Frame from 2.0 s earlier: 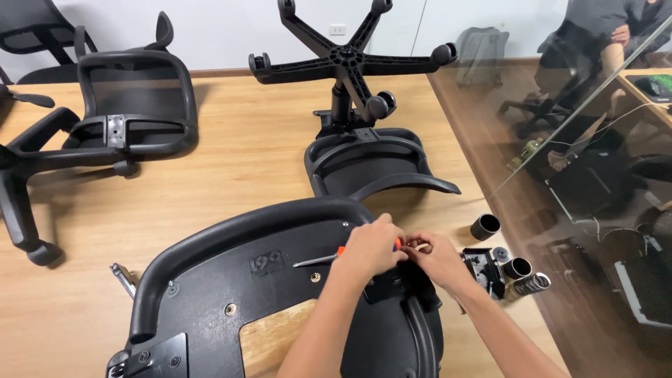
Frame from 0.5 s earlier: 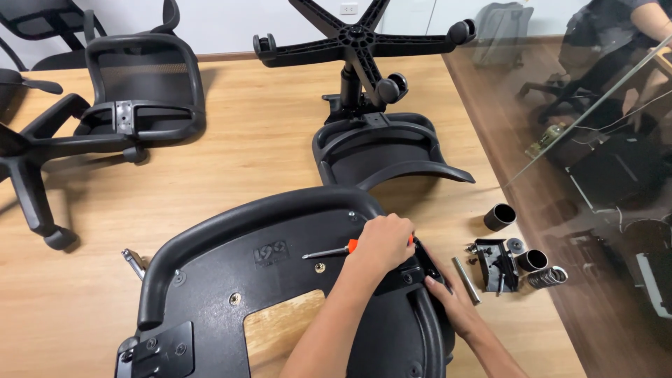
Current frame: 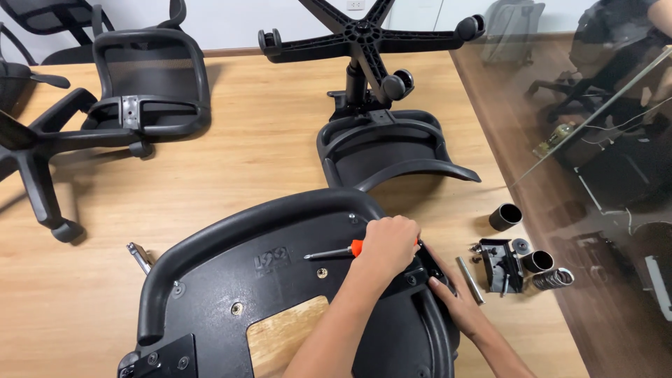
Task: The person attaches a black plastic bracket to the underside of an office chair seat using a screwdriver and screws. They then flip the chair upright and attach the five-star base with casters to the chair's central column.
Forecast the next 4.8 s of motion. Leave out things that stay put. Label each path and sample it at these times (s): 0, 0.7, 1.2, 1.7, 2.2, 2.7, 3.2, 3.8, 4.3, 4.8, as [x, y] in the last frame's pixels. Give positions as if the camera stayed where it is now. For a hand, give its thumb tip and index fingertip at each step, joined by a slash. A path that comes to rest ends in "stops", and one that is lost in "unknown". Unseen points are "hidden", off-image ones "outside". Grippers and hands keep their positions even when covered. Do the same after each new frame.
orange and blue screwdriver: [357, 248] [402, 182] [404, 215] [406, 213] [409, 198] [416, 184] [419, 210] [420, 185] [436, 195] [430, 207]
left hand: [415, 246]/[407, 242] [435, 168]/[419, 186] [406, 172]/[407, 195] [415, 171]/[416, 191] [427, 173]/[427, 193] [433, 172]/[412, 166] [417, 178]/[433, 175] [437, 174]/[420, 169] [451, 202]/[464, 179] [435, 192]/[448, 173]

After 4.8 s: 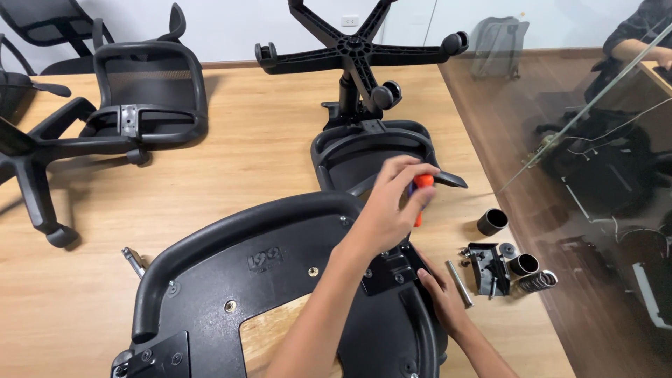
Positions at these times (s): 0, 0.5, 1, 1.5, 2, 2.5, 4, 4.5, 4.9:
orange and blue screwdriver: [420, 205] [416, 193] [405, 205] [400, 205] [410, 205] [412, 205] [422, 191] [421, 203] [413, 209]
left hand: [424, 190]/[436, 173] [439, 197]/[425, 167] [428, 192]/[413, 168] [428, 197]/[408, 173] [408, 186]/[414, 161] [420, 190]/[420, 173] [417, 204]/[436, 167] [430, 200]/[439, 177] [412, 192]/[430, 174]

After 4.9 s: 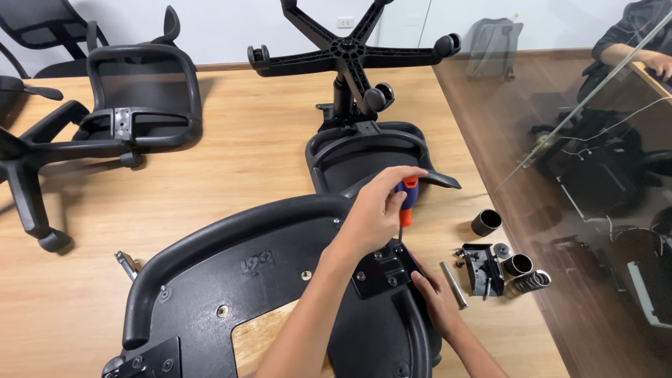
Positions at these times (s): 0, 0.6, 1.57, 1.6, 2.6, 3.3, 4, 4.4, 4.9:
orange and blue screwdriver: [406, 208] [402, 206] [404, 206] [403, 206] [399, 206] [385, 196] [400, 214] [390, 204] [398, 208]
left hand: [405, 191]/[423, 173] [408, 189]/[415, 166] [409, 190]/[422, 170] [407, 189]/[421, 171] [403, 183]/[416, 169] [394, 150]/[386, 178] [379, 146]/[403, 186] [379, 150]/[396, 183] [414, 152]/[407, 185]

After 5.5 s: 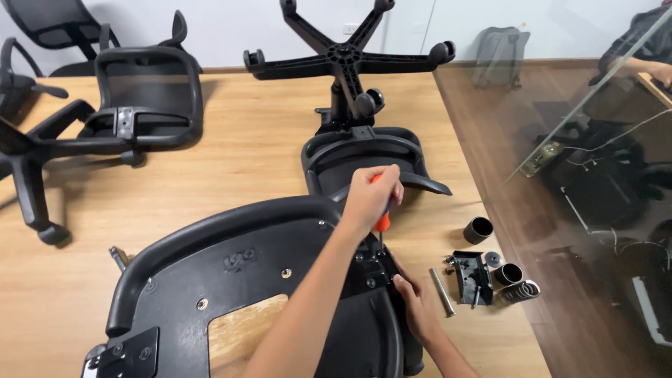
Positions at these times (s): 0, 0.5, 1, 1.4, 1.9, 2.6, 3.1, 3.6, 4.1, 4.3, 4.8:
orange and blue screwdriver: [383, 214] [390, 220] [391, 222] [400, 223] [410, 218] [369, 219] [387, 224] [433, 279] [423, 285] [424, 282] hidden
black chair seat with armrests: [258, 296] [258, 297] [259, 302] [259, 301] [257, 303] [263, 294] [258, 282] [258, 282] [258, 282] [258, 282] [267, 303]
left hand: [403, 168]/[394, 195] [410, 184]/[394, 209] [390, 166]/[395, 193] [414, 175]/[408, 205] [431, 175]/[416, 190] [376, 181]/[368, 192] [377, 188]/[375, 181] [422, 261]/[416, 253] [425, 248]/[418, 249] [425, 239]/[420, 240] [347, 258]/[348, 245]
right hand: [397, 277]/[390, 257] [400, 278]/[393, 257] [406, 279]/[401, 254] [405, 277]/[400, 254] [403, 278]/[398, 254] [404, 273]/[396, 255] [409, 273]/[408, 252] [440, 301]/[434, 306] [424, 307]/[429, 304] [426, 305]/[431, 302] [414, 273]/[404, 272]

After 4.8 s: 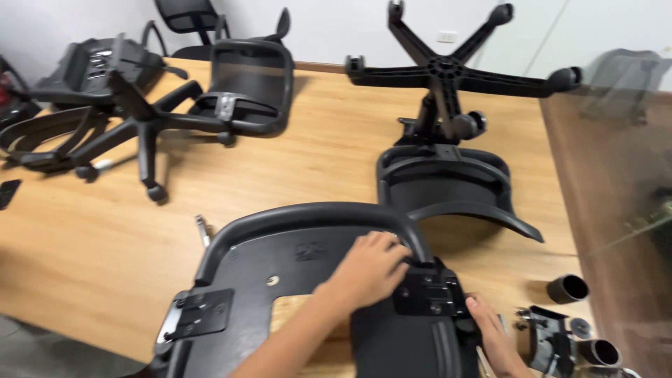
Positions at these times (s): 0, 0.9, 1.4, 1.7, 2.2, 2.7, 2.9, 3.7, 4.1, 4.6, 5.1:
black chair seat with armrests: [315, 294] [317, 303] [286, 251] [277, 213] [283, 187] [270, 183] [259, 183] stops
black L-shaped metal bar: [203, 231] [203, 231] [203, 231] [203, 231] [203, 231] [253, 250] [262, 250] [300, 306] [319, 362] outside outside
left hand: [404, 269]/[407, 256] [156, 310]/[157, 297] [136, 288]/[141, 292] [139, 248]/[139, 247] [135, 239]/[128, 214] [233, 257]/[230, 240] [243, 269]/[242, 245] [268, 320]/[278, 305] [292, 372]/[305, 359] outside outside
right hand: [471, 302]/[458, 298] [453, 294]/[440, 302] [405, 237]/[397, 258] [389, 204]/[382, 221] [390, 192]/[385, 207] [385, 207]/[383, 219] [381, 220]/[384, 214] [401, 309]/[399, 308] [386, 348]/[390, 356] [487, 350]/[494, 357] outside/[647, 367]

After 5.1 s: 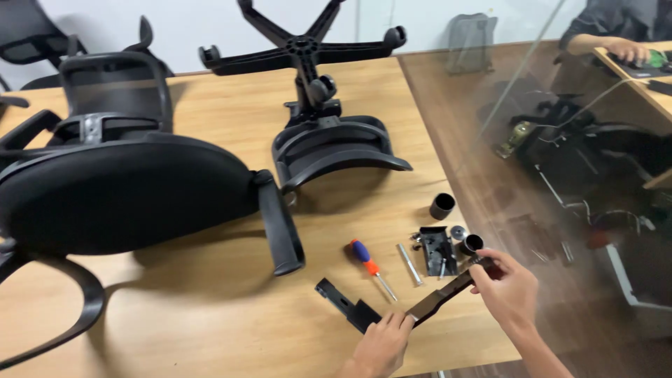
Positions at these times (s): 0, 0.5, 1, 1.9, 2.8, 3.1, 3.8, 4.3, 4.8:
black chair seat with armrests: [126, 195] [126, 195] [126, 195] [126, 195] [126, 195] [126, 195] [144, 207] [158, 201] [128, 209]
black L-shaped metal bar: [412, 315] [426, 269] [405, 261] [403, 261] [392, 265] [385, 262] [346, 232] stops
left hand: [400, 342]/[407, 324] [405, 285]/[415, 275] [395, 274]/[404, 266] [385, 267]/[394, 254] [377, 284]/[382, 273] [380, 297]/[385, 292] [10, 307]/[2, 295] outside outside
right hand: [475, 269]/[478, 255] [480, 258]/[491, 257] [439, 259]/[458, 255] [432, 303]/[442, 304] [414, 332]/[428, 315] [410, 330]/[423, 304] [278, 303]/[282, 284] [289, 285]/[295, 276] [282, 195]/[300, 178]

